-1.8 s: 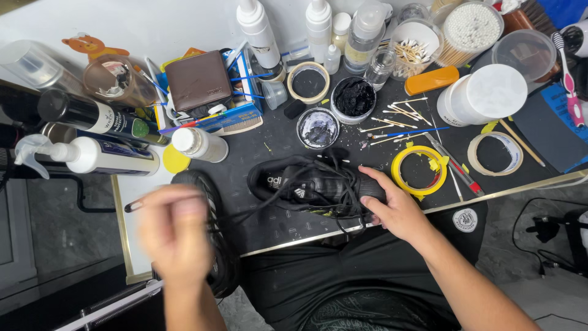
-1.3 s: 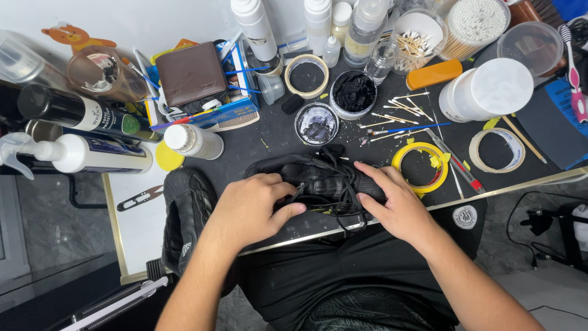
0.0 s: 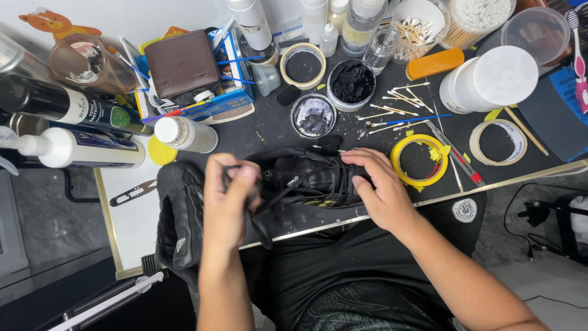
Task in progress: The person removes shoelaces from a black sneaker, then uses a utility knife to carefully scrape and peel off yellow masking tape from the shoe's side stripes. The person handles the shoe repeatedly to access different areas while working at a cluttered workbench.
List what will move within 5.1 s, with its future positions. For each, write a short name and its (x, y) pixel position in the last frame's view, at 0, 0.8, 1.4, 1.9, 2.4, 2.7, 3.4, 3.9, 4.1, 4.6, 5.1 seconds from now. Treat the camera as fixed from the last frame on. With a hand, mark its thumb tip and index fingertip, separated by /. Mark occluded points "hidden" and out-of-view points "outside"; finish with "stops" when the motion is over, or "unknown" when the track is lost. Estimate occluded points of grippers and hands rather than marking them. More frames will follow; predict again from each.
black sneaker with yellow stripes: (308, 179) (315, 179) (314, 176) (293, 170) (283, 176) (283, 176) (294, 169) (299, 167) (304, 166) (288, 174) (278, 180)
black shoelace: (276, 198) (333, 181) (329, 178) (306, 187) (291, 193) (297, 183) (325, 166) (368, 164) (367, 170) (346, 180) (297, 196)
white jar lid: (313, 116) (313, 116) (313, 116) (313, 116) (313, 116) (313, 116) (313, 116) (313, 116) (313, 116) (313, 116) (298, 113)
left hand: (248, 167)/(240, 167) (290, 176)/(293, 166) (289, 186)/(297, 174) (291, 175)/(280, 174) (264, 187)/(259, 184) (234, 189)/(244, 204) (326, 198)/(303, 195) (282, 188)/(276, 182) (283, 189)/(272, 184) (255, 179)/(258, 174) (250, 198)/(229, 180)
right hand: (354, 179)/(345, 158) (344, 166)/(338, 159) (335, 196)/(339, 156) (316, 207)/(320, 179) (311, 190)/(313, 185) (356, 168)/(357, 159) (387, 166)/(383, 148) (490, 153)/(492, 120) (441, 154)/(441, 131) (459, 132)/(461, 134) (294, 138)/(301, 99)

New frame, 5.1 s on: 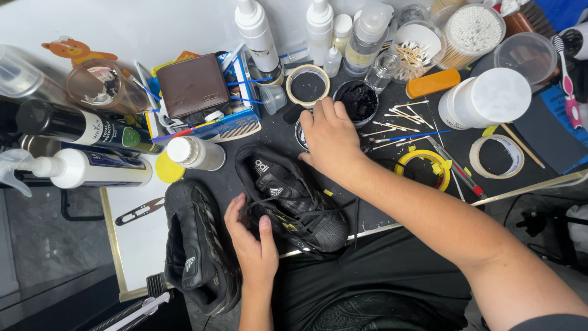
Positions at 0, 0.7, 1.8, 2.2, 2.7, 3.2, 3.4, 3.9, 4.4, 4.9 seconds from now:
white jar lid: (308, 134) (351, 110) (355, 100) stops
left hand: (263, 217)/(241, 199) (254, 224)/(252, 218) (261, 228)/(257, 211) (246, 215)/(238, 200) (291, 235)/(295, 230) (285, 225)/(280, 219) (284, 224)/(278, 218) (280, 217)/(271, 212) (287, 223)/(280, 205) (282, 220)/(280, 215)
right hand: (304, 158)/(311, 121) (338, 135)/(365, 90) (348, 150)/(349, 132) (369, 243)/(358, 233) (358, 207)/(359, 203) (330, 190)/(329, 184) (329, 187)/(329, 180) (324, 189)/(322, 182) (320, 195)/(304, 183) (310, 203)/(306, 192)

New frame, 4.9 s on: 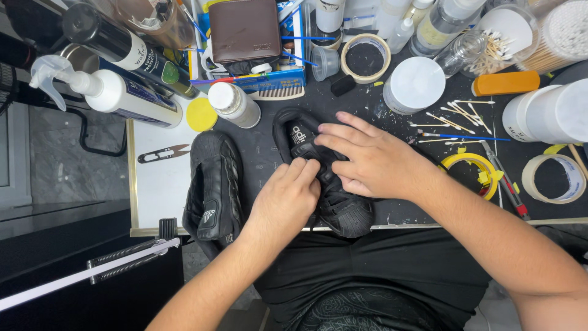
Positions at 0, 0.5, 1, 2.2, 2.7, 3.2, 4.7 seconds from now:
black sneaker with yellow stripes: (324, 175) (324, 181) (327, 176) (334, 178) (355, 182) stops
black shoelace: (333, 195) (331, 198) (331, 200) (331, 188) (262, 201) (352, 188) (365, 185)
left hand: (310, 194)/(308, 188) (319, 176)/(314, 175) (310, 186)/(309, 183) (294, 176)/(294, 175) (16, 226)/(35, 236) (337, 205)/(333, 178) (363, 188)/(354, 186)
right hand: (342, 182)/(342, 170) (322, 165)/(324, 162) (339, 188)/(335, 178) (377, 222)/(369, 215) (415, 200)/(408, 195) (410, 194)/(417, 169) (400, 191)/(406, 164)

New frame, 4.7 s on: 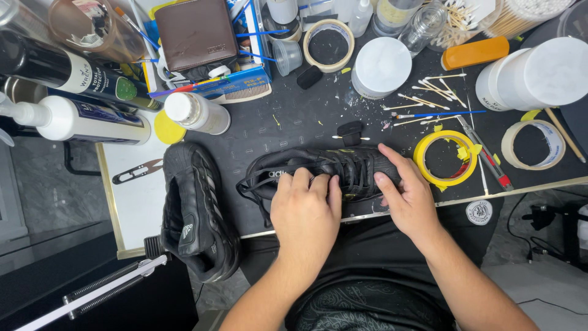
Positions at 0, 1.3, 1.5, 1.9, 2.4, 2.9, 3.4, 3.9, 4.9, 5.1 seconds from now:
black sneaker with yellow stripes: (326, 173) (351, 179) (356, 175) (385, 183) (339, 165) (312, 185) (359, 169) (317, 173) (309, 179) (305, 176)
black shoelace: (342, 175) (304, 169) (307, 171) (341, 199) (370, 157) (353, 176) (335, 160) (288, 189) (281, 154) (283, 152)
left hand: (335, 180)/(326, 179) (269, 217)/(277, 219) (277, 215)/(285, 216) (323, 249)/(318, 219) (254, 185)/(266, 169) (227, 162)/(242, 153) (280, 208)/(283, 185) (308, 242)/(282, 228) (301, 222)/(301, 204) (292, 221)/(292, 211)
right hand: (378, 176)/(381, 146) (405, 120)/(391, 98) (413, 118)/(395, 98) (436, 116)/(413, 91) (417, 141)/(423, 114) (389, 169)/(389, 143) (438, 134)/(410, 112) (327, 101)/(302, 123) (313, 107)/(301, 115) (317, 106)/(306, 110)

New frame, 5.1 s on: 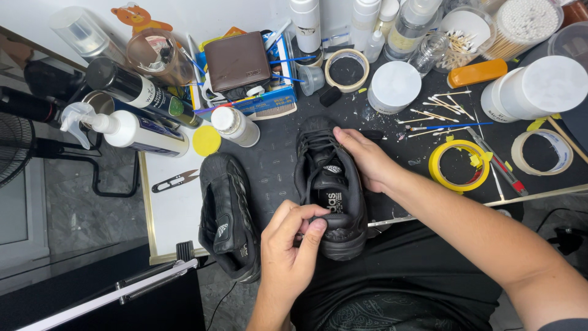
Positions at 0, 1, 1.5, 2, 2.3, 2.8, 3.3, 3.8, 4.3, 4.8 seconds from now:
black shoelace: (314, 161) (342, 194) (332, 197) (323, 152) (334, 140) (340, 190) (340, 200) stops
left hand: (322, 221)/(322, 213) (325, 166)/(313, 156) (316, 179)/(308, 177) (309, 143)/(293, 127) (301, 172)/(295, 171) (248, 217)/(245, 204) (258, 219)/(245, 210) (287, 197)/(276, 185) (297, 209)/(295, 205) (311, 205)/(306, 204)
right hand: (338, 128)/(328, 133) (370, 276)/(371, 280) (330, 189)/(331, 167) (323, 178)/(309, 156) (367, 139)/(364, 138) (449, 145)/(437, 125) (460, 187)/(476, 181) (376, 182)/(366, 175) (356, 174)/(352, 168) (353, 178)/(348, 171)

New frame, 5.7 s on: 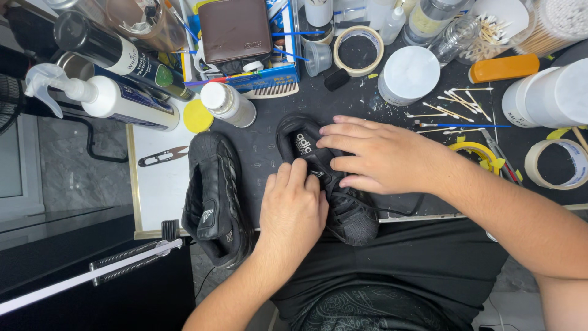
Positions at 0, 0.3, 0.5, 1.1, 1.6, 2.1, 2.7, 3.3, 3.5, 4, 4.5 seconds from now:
black sneaker with yellow stripes: (328, 179) (328, 179) (333, 182) (336, 182) (336, 183) (336, 187) (347, 173) (350, 166) (347, 169) (338, 170) (337, 167)
black shoelace: (340, 198) (337, 200) (337, 197) (343, 192) (342, 194) (349, 193) (303, 181) (272, 181) (369, 169) (346, 172) (317, 174)
left hand: (321, 196)/(313, 189) (320, 187)/(317, 176) (317, 177)/(311, 171) (327, 168)/(322, 164) (335, 171)/(328, 163) (326, 173)/(324, 172) (210, 191)/(208, 185) (205, 196)/(182, 187) (318, 176)/(305, 144) (316, 188)/(312, 178) (280, 170)/(275, 168)
right hand: (343, 187)/(338, 166) (341, 180)/(342, 164) (346, 176)/(342, 165) (336, 169)/(330, 165) (338, 168)/(338, 162) (368, 237)/(395, 208) (393, 201)/(410, 167) (395, 191)/(412, 149) (380, 203)/(395, 140) (351, 203)/(361, 138) (348, 200)/(364, 143)

